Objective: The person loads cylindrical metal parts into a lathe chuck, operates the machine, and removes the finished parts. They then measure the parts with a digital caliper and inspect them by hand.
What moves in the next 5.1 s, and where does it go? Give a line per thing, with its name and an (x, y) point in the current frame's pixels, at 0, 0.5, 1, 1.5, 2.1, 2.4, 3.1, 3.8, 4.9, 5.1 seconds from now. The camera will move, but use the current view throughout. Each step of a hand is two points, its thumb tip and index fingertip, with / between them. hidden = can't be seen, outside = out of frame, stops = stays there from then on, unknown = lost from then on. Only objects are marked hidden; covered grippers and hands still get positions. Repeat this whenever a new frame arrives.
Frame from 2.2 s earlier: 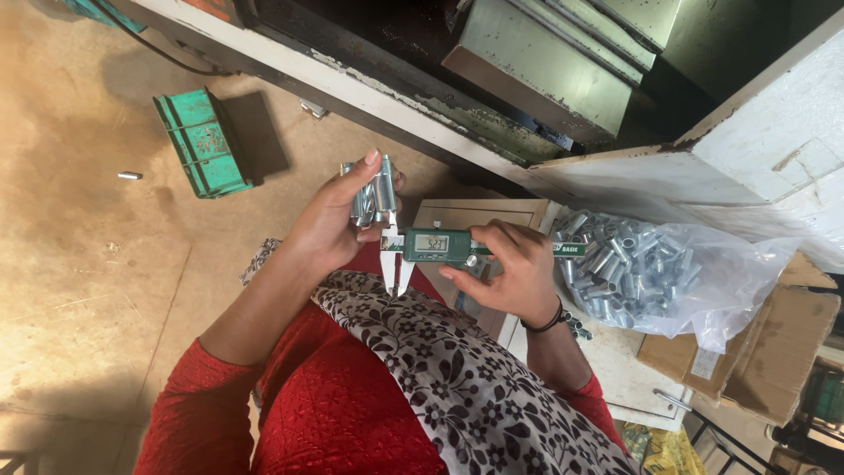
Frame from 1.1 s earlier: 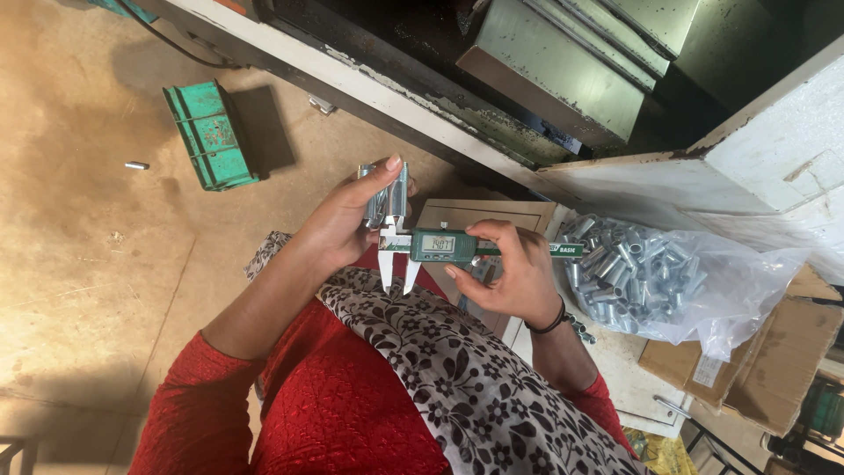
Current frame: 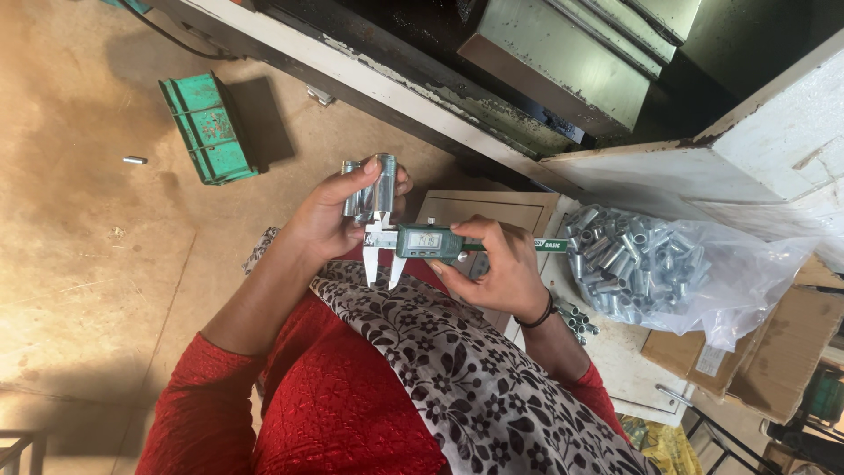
digital caliper: (430, 243) (429, 242) (430, 241) (490, 280) (687, 369) (636, 343) (616, 353) stops
bunch of cylindrical metal parts: (356, 198) (355, 196) (356, 196) (365, 189) (457, 230) (472, 248) (474, 254) (441, 241) (436, 250) (435, 251)
steel ring gauge: hidden hidden hidden hidden (543, 367) (543, 367) (549, 371) (507, 246) (481, 254) (478, 261)
cylindrical metal part: (384, 183) (383, 185) (380, 184) (384, 171) (480, 226) (494, 250) (501, 253) (478, 248) (464, 262) (460, 267)
left hand: (372, 162)/(400, 179) (375, 163)/(396, 180) (375, 164)/(392, 178) (374, 153)/(393, 169) (478, 207)/(486, 221) (499, 231)/(508, 247) (504, 249)/(517, 241) (475, 250)/(474, 249) (469, 267)/(459, 256) (466, 268)/(454, 260)
right hand: (434, 265)/(461, 228) (432, 264)/(458, 228) (433, 264)/(457, 227) (489, 303)/(503, 260) (661, 359)/(657, 376) (613, 340)/(614, 353) (535, 373)/(548, 371) (519, 263)/(526, 234) (484, 273)/(493, 240) (483, 275)/(490, 253)

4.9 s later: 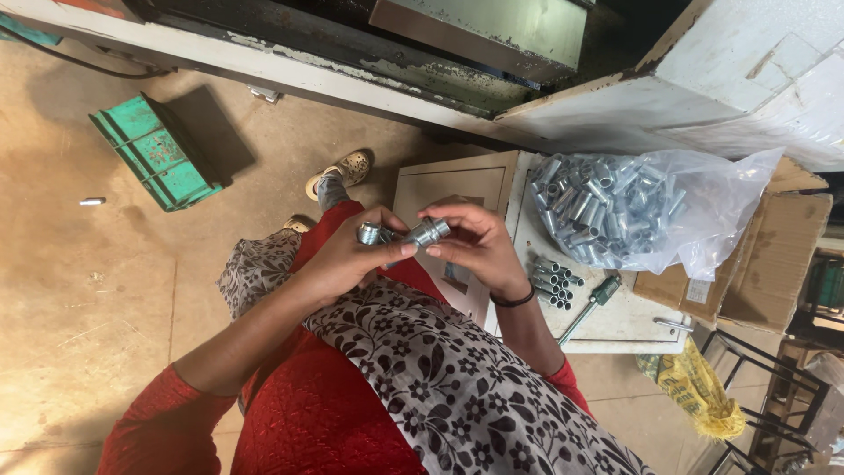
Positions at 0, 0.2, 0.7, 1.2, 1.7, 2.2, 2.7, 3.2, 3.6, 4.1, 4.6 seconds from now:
bunch of cylindrical metal parts: (376, 236) (376, 238) (364, 238) (337, 221) (329, 219) (325, 218) (316, 216) (317, 207) (330, 208) (333, 196) (327, 192)
steel ring gauge: (431, 231) (430, 238) (424, 229) (410, 224) (401, 224) (404, 221) (400, 211) (392, 211) (412, 221) stops
cylindrical metal part: (407, 243) (406, 248) (396, 245) (379, 217) (371, 210) (369, 206) (360, 203) (362, 200) (376, 203) (376, 200) (368, 195)
left hand: (411, 247)/(403, 238) (410, 249)/(402, 243) (398, 233)/(391, 239) (376, 218)/(383, 209) (368, 209)/(382, 202) (362, 201)/(377, 197) (353, 195)/(367, 193) (348, 180)/(363, 189) (369, 189)/(381, 193) (375, 178)/(357, 200) (364, 172)/(355, 197)
right hand: (432, 250)/(433, 215) (432, 252)/(433, 228) (422, 241)/(419, 220) (418, 227)/(413, 217) (416, 224)/(405, 228) (415, 224)/(411, 194) (392, 226)/(391, 195) (388, 221)/(395, 204) (386, 238)/(396, 200) (392, 233)/(407, 193) (412, 226)/(404, 208)

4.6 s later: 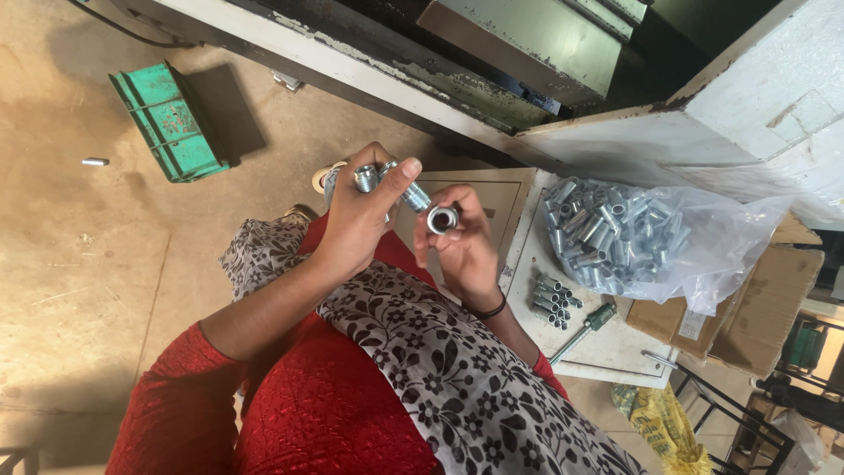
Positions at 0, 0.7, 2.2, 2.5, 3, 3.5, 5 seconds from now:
bunch of cylindrical metal parts: (368, 179) (378, 188) (374, 187) (370, 188) (375, 190) (372, 187) (384, 199)
steel ring gauge: (443, 219) (442, 237) (440, 217) (435, 213) (442, 216) (430, 219) (435, 218)
left hand: (408, 165)/(392, 188) (422, 181)/(405, 193) (412, 171)/(397, 190) (412, 172)/(398, 188) (415, 175)/(402, 191) (419, 174)/(405, 191) (429, 186)/(411, 193)
right hand: (444, 225)/(437, 206) (448, 205)/(426, 223) (422, 231)/(452, 210) (416, 224)/(450, 211) (450, 220)/(435, 197) (436, 227)/(441, 206) (460, 198)/(425, 222)

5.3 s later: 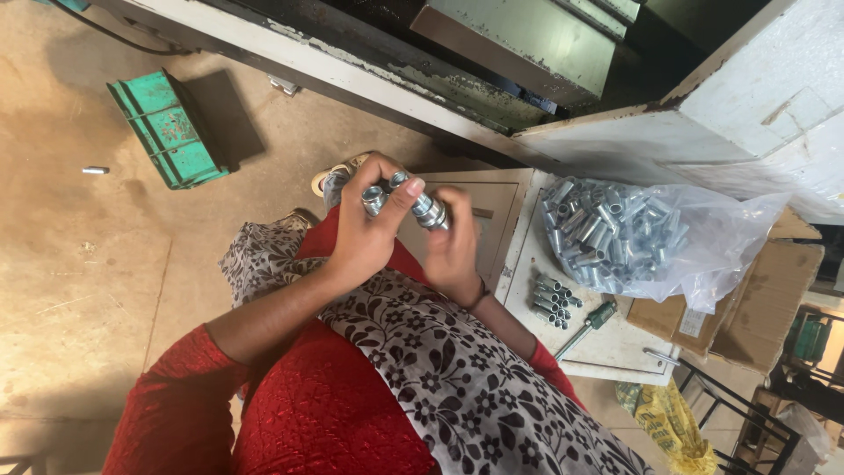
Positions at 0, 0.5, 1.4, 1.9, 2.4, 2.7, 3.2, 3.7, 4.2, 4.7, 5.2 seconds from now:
bunch of cylindrical metal parts: (373, 201) (374, 199) (372, 215) (368, 219) (365, 226) (365, 250) (384, 228) (372, 239) (336, 219) (362, 221) (372, 232)
steel ring gauge: (433, 214) (432, 216) (458, 192) (474, 188) (462, 202) (443, 231) (391, 199) (406, 230) (399, 199) (386, 198) (395, 208)
cylindrical metal part: (411, 195) (411, 194) (423, 184) (444, 179) (427, 198) (407, 237) (402, 221) (404, 217) (406, 213) (408, 209) (418, 217)
left hand: (418, 184)/(404, 193) (417, 183)/(401, 190) (378, 163)/(413, 178) (374, 176)/(406, 202) (398, 212)/(397, 211) (395, 217)/(403, 253) (421, 245)/(413, 235) (392, 221)/(393, 219) (360, 200)/(368, 180) (394, 211)/(404, 188) (406, 221)/(417, 205)
right hand: (452, 209)/(421, 210) (444, 193)/(411, 218) (440, 202)/(448, 181) (450, 199)/(476, 181) (438, 215)/(461, 195) (427, 245)/(431, 218) (415, 211)/(399, 189) (418, 197)/(399, 195) (391, 222)/(390, 176) (399, 222)/(413, 195) (436, 209)/(434, 229)

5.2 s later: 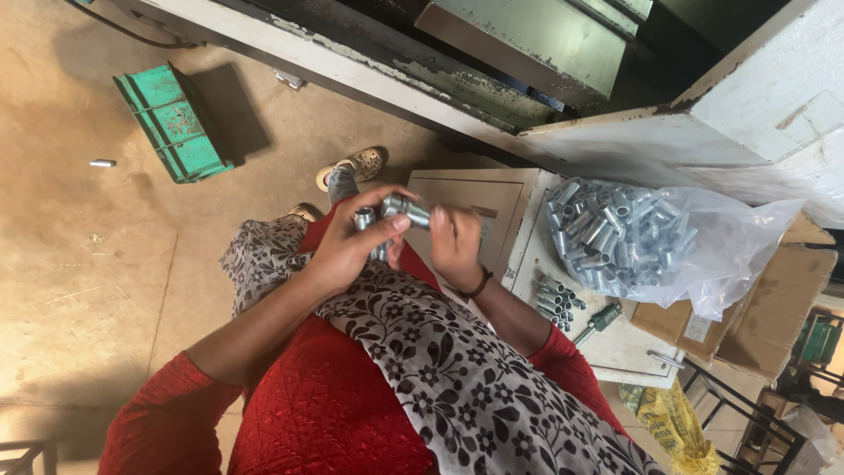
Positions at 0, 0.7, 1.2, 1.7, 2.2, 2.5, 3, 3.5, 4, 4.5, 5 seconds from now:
bunch of cylindrical metal parts: (372, 232) (369, 230) (365, 224) (372, 225) (371, 222) (364, 221) (369, 221) (365, 221) (364, 219) (356, 217) (356, 220)
steel ring gauge: (394, 207) (389, 207) (389, 204) (390, 197) (389, 193) (385, 195) (384, 191) (381, 187) (386, 184) (374, 181) (376, 184)
cylindrical metal part: (418, 216) (413, 216) (416, 214) (413, 206) (416, 205) (413, 210) (410, 202) (416, 199) (428, 230) (429, 210) (436, 215)
left hand: (406, 221)/(417, 204) (401, 216)/(410, 200) (400, 214)/(408, 196) (395, 204)/(407, 190) (393, 195)/(404, 189) (395, 201)/(404, 187) (390, 193)/(403, 186) (386, 190)/(399, 179) (383, 185)/(401, 180) (370, 180)/(390, 172) (374, 184)/(394, 176)
right hand: (436, 209)/(435, 228) (430, 206)/(429, 230) (427, 194)/(426, 237) (434, 189)/(417, 231) (405, 218)/(426, 198) (421, 201)/(404, 219) (418, 204)/(409, 192) (414, 207)/(412, 184) (426, 191)/(405, 194) (454, 187)/(425, 183) (460, 190)/(426, 195)

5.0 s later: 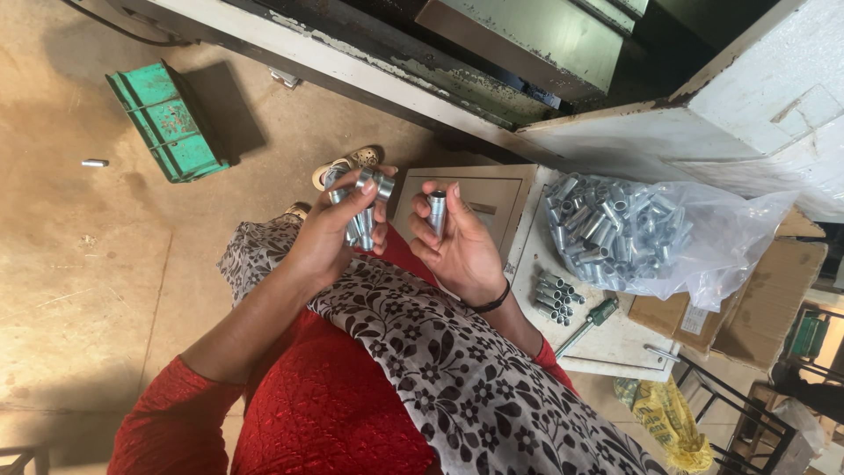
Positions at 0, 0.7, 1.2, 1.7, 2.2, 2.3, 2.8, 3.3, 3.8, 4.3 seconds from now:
digital caliper: (595, 319) (595, 319) (595, 319) (595, 319) (616, 303) (600, 309) (598, 305) (605, 309) stops
bunch of cylindrical metal parts: (356, 219) (436, 248) (466, 264) (450, 242) (451, 235) (449, 232) (447, 234) (471, 244) (468, 240) (396, 218)
steel ring gauge: (376, 183) (459, 247) (528, 292) (538, 312) (532, 306) stops
left hand: (374, 183)/(394, 175) (469, 272)/(475, 228) (502, 275)/(498, 254) (481, 231)/(483, 231) (478, 222)/(481, 224) (474, 218)/(478, 220) (466, 221)/(476, 222) (489, 245)/(502, 234) (482, 229)/(500, 214) (420, 196)/(444, 167)
right hand: (460, 189)/(426, 194) (467, 255)/(451, 248) (528, 290)/(516, 283) (531, 317)/(541, 312) (614, 309)/(630, 306) (637, 287)/(647, 283) (664, 275)/(664, 269) (620, 318)/(623, 309) (511, 274)/(528, 240) (448, 227)/(461, 208)

